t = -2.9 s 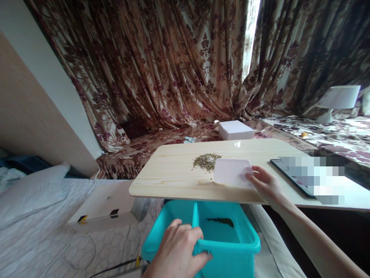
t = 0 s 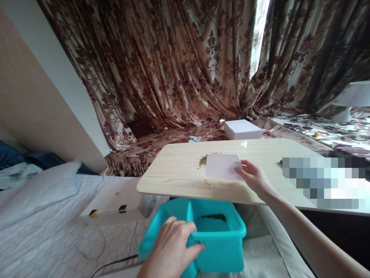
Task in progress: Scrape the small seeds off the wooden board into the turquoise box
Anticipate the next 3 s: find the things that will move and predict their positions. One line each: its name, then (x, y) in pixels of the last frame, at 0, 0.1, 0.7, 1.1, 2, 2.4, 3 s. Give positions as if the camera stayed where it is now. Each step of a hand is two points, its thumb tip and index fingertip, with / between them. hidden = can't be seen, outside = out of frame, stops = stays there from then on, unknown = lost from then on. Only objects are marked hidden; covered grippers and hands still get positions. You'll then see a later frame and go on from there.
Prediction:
translucent white plastic lid: (223, 167) (221, 168) (223, 180) (251, 164) (241, 176) (245, 168) (237, 167)
turquoise two-compartment box: (194, 232) (193, 232) (192, 232) (250, 238) (253, 240) stops
pile of small green seeds: (204, 161) (203, 161) (216, 161) (216, 161) (216, 161) (214, 161) (211, 161)
left hand: (201, 246)/(197, 237) (200, 245)/(196, 237) (199, 244)/(195, 237) (255, 260)/(243, 245) (262, 262)/(249, 246) stops
right hand: (235, 167)/(234, 164) (231, 167)/(231, 165) (235, 178)/(234, 176) (262, 166)/(264, 162) (253, 176)/(253, 174) (257, 170)/(258, 167) (248, 168)/(249, 165)

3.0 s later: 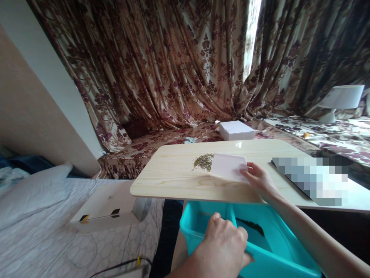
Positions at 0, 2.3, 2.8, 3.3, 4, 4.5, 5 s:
translucent white plastic lid: (230, 168) (248, 159) (245, 160) (248, 160) (246, 164) stops
turquoise two-compartment box: (243, 239) hidden (207, 233) (206, 235) stops
right hand: (240, 168)/(241, 166) (260, 161)/(259, 157) (257, 162)/(257, 158) (260, 163)/(261, 158) stops

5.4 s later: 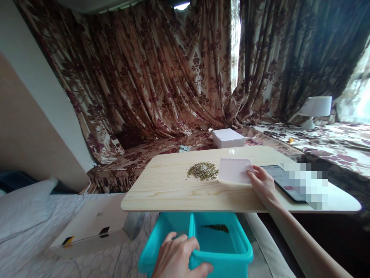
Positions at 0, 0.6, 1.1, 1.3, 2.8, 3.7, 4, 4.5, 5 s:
translucent white plastic lid: (235, 171) (233, 171) (231, 172) (228, 175) (231, 172) (226, 173) (229, 173) (225, 175) (228, 176)
turquoise two-compartment box: (196, 245) (197, 244) (196, 244) (195, 243) (209, 245) (206, 248) (205, 249) (203, 249) (201, 249)
left hand: (202, 264)/(199, 257) (203, 272)/(199, 256) (201, 269)/(198, 254) (200, 267)/(197, 253) (219, 276)/(212, 255) (213, 274)/(208, 258) (212, 274)/(207, 257) (210, 273)/(205, 256) (207, 271)/(202, 256)
right hand: (248, 171)/(247, 167) (245, 171)/(244, 167) (242, 171)/(241, 168) (240, 173)/(239, 169) (239, 173)/(241, 170) (236, 173)/(237, 170) (240, 174)/(240, 170) (235, 175)/(236, 171) (239, 177)/(240, 173)

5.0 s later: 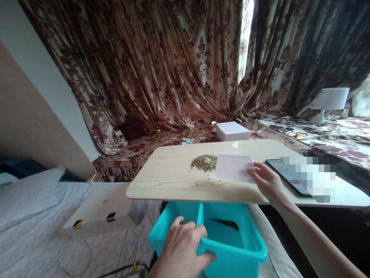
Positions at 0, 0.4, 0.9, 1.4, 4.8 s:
translucent white plastic lid: (235, 168) (235, 172) (224, 168) (226, 172) (229, 168)
turquoise two-compartment box: (206, 236) (203, 230) (197, 228) (191, 227) (234, 224)
left hand: (211, 256)/(207, 242) (203, 252)/(202, 242) unknown
right hand: (247, 169)/(247, 166) (248, 172)/(248, 168) (233, 167)/(234, 165) (237, 171)/(238, 169) (239, 172)/(240, 170)

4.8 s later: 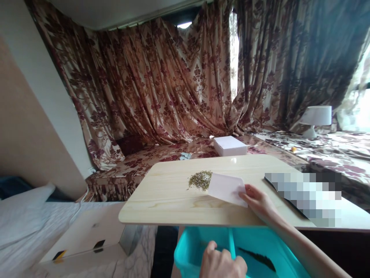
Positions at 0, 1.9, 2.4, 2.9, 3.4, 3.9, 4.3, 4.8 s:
turquoise two-compartment box: (237, 256) hidden hidden (198, 263) (196, 267) (196, 268) (195, 269) (195, 265)
right hand: (238, 192)/(239, 190) (240, 183)/(238, 179) stops

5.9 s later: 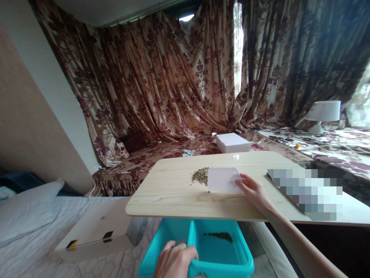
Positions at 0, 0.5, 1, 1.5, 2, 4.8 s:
translucent white plastic lid: (224, 180) (227, 185) (224, 185) (224, 185) (222, 199) (239, 179)
turquoise two-compartment box: (196, 250) (195, 248) (195, 247) (194, 251) (195, 249) (204, 251)
left hand: outside/(197, 264) (197, 269)/(196, 264) (197, 276)/(195, 262) outside/(197, 262) (197, 277)/(196, 263) outside/(206, 266)
right hand: (235, 179)/(234, 176) (240, 183)/(239, 180) (236, 185)/(235, 181) (236, 184)/(235, 182) (235, 196)/(230, 193) (252, 180)/(250, 176)

